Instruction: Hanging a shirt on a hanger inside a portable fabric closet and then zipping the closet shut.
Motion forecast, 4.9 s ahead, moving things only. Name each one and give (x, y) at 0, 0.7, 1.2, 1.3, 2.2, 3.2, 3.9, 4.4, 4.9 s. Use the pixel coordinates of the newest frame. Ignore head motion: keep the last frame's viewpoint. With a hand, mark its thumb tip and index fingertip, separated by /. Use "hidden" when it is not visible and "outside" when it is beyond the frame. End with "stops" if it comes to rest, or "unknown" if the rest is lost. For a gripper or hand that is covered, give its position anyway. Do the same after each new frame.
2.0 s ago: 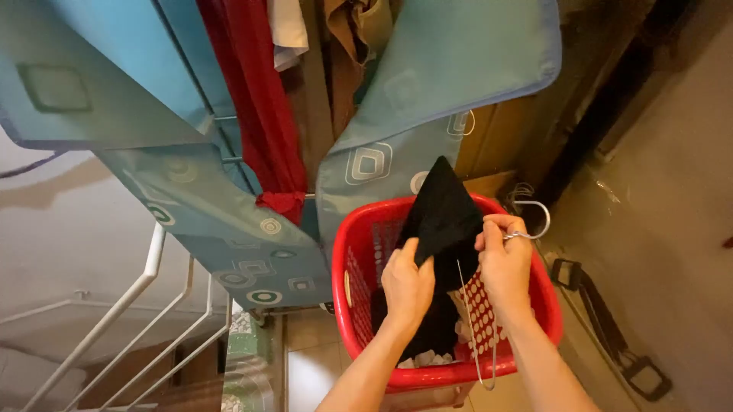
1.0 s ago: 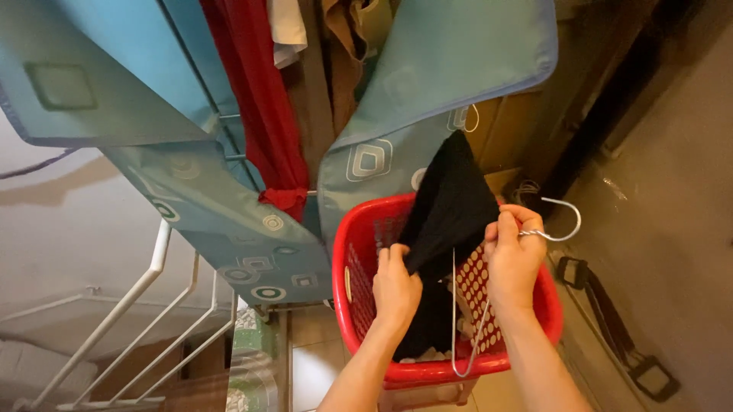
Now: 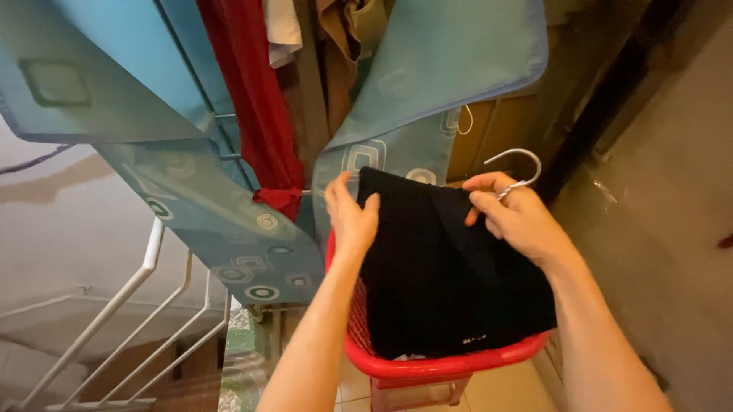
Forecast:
black long-sleeved shirt: (447, 269) (446, 259) (445, 230) (440, 218) (384, 192) (220, 96) (191, 20) (186, 10) (195, 6)
silver wire hanger: (487, 212) (504, 174) (470, 134) (452, 115) (331, 38) outside outside outside outside
left hand: (374, 198)/(348, 175) (355, 189)/(332, 152) (393, 141)/(395, 135) (374, 128)/(376, 122) (280, 100)/(229, 86) (145, 12)/(148, 20) outside outside outside
right hand: (477, 196)/(465, 185) (495, 161)/(488, 158) (516, 126)/(513, 113) (534, 141)/(522, 134) (468, 74)/(460, 83) outside/(170, 18) outside outside outside

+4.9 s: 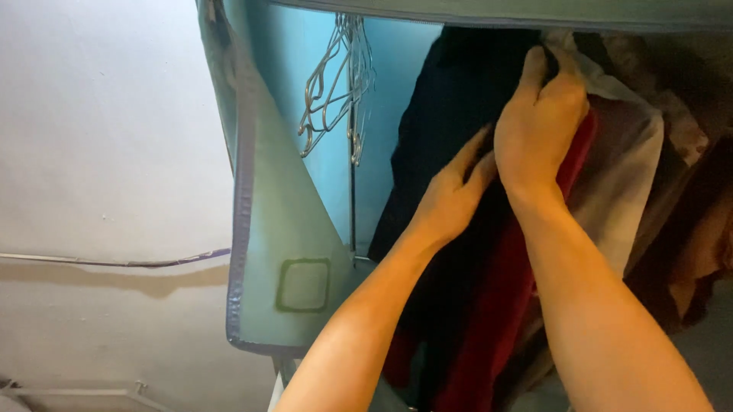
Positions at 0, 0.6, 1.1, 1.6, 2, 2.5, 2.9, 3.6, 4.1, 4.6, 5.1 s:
black long-sleeved shirt: (470, 212) (485, 199) stops
silver wire hanger with notches: hidden (354, 92) (352, 98) (380, 99) (399, 114) (455, 240) outside outside outside outside outside
left hand: (485, 161)/(484, 126) (435, 206)/(432, 186) (369, 166)/(352, 152) (395, 157)/(377, 130) (388, 175)/(358, 148) (417, 246)/(390, 224) (536, 333)/(537, 325) outside outside outside outside
right hand: (539, 55)/(523, 61) (410, 132)/(404, 107) (337, 95)/(356, 121) (381, 103)/(380, 112) (407, 144)/(405, 146) (507, 296)/(502, 304) outside outside outside outside outside

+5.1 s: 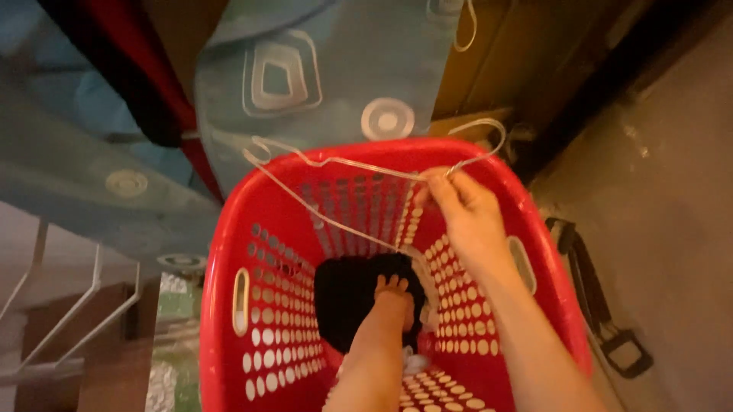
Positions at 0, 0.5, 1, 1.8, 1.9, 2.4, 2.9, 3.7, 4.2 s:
silver wire hanger with notches: (401, 206) (402, 221) (402, 233) (448, 178) (457, 123) hidden (495, 240) (468, 300) (380, 276)
black garment with blue label: (361, 300) (361, 304) (373, 321) (372, 293) (381, 259) (433, 225) (410, 308) (401, 303) (366, 324)
left hand: (398, 325)/(406, 297) (426, 330)/(420, 302) (373, 316)/(365, 301) unknown
right hand: (435, 177)/(417, 179) (431, 184)/(414, 190) (444, 201)/(424, 202) (547, 58)/(492, 80) outside unknown

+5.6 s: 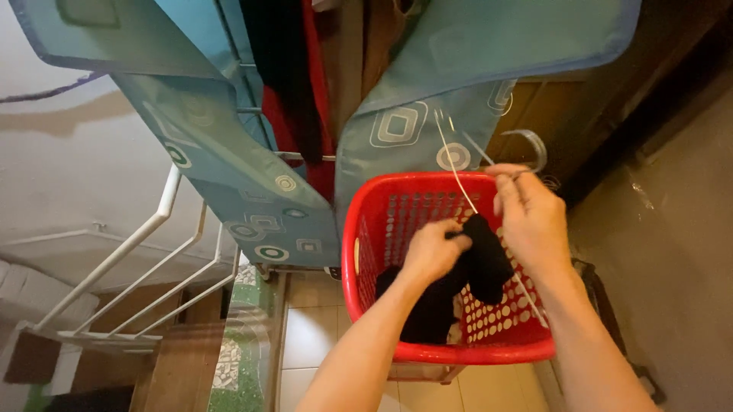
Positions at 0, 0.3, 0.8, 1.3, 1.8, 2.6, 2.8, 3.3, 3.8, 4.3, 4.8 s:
silver wire hanger with notches: (487, 200) (494, 189) (460, 231) (472, 228) (477, 221) (523, 179) (516, 179) (494, 189) (484, 222) (492, 222) (466, 225)
black garment with blue label: (447, 280) (429, 251) (422, 276) (424, 265) (427, 259) (415, 261) (420, 262) (426, 232) (444, 242) (445, 243) (440, 247)
left hand: (468, 241)/(462, 230) (420, 183)/(418, 183) (443, 185)/(441, 191) (463, 219)/(441, 195) (426, 214)/(432, 218) (443, 178)/(446, 189) (447, 170)/(442, 190) (434, 124)/(407, 147) (387, 133)/(388, 129) (374, 138)/(372, 131) (399, 174)/(408, 155)
right hand: (503, 175)/(490, 189) (497, 197)/(486, 195) (449, 218)/(449, 211) (473, 208)/(469, 211) (479, 202)/(471, 204) (590, 160)/(574, 153) (587, 180)/(573, 170) (534, 220)/(523, 208) (521, 233)/(508, 226) (542, 239)/(526, 244) (481, 219)/(482, 227)

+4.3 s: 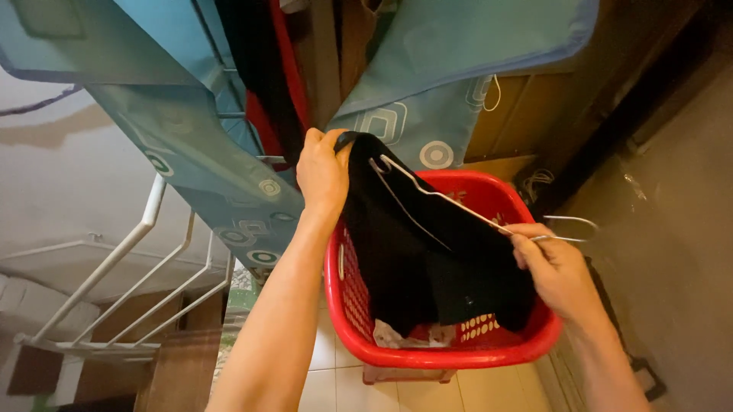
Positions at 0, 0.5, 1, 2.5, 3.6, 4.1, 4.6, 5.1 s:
silver wire hanger with notches: (470, 223) (445, 227) (469, 201) (440, 113) (430, 74) outside hidden hidden
black garment with blue label: (424, 246) (417, 250) (433, 246) (410, 215) (443, 209) (449, 151) (372, 119) (261, 86)
left hand: (348, 141)/(346, 135) (371, 178)/(378, 158) (400, 207)/(385, 176) (408, 144)/(411, 129) (399, 108)/(397, 83) (353, 189)/(343, 172) (409, 220)/(406, 209) (277, 113)/(265, 111)
right hand: (520, 239)/(504, 244) (459, 220)/(462, 227) (474, 198)/(471, 215) (447, 227)/(445, 216) (514, 209)/(516, 233) (594, 138)/(594, 181) (443, 67)/(451, 108) (297, 38)/(300, 65)

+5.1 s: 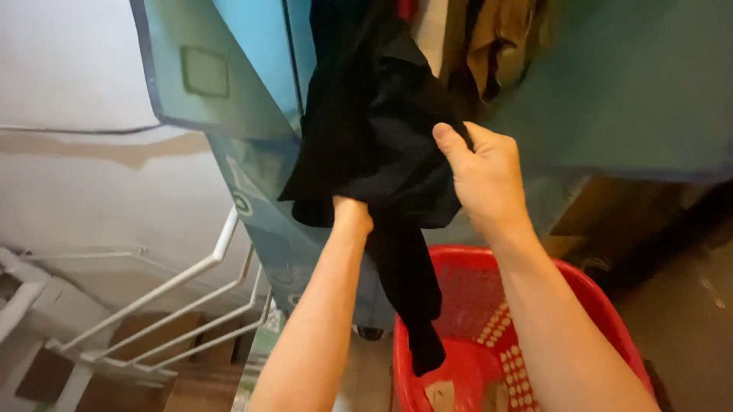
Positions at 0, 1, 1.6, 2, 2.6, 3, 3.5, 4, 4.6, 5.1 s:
black garment with blue label: (384, 160) (326, 23) (330, 25) (321, 17) outside (318, 2) (329, 25) (327, 25) (336, 23) (316, 21)
left hand: (383, 182)/(366, 176) (329, 91)/(321, 83) (335, 97)/(332, 85) (326, 69)/(332, 69) (321, 31)/(312, 26) (337, 48)/(327, 46) (321, 95)/(316, 91) (336, 146)/(332, 138) (316, 103)/(310, 97) (266, 7)/(252, 0)
right hand: (447, 132)/(445, 156) outside outside outside outside outside outside outside (313, 49)/(343, 69) outside

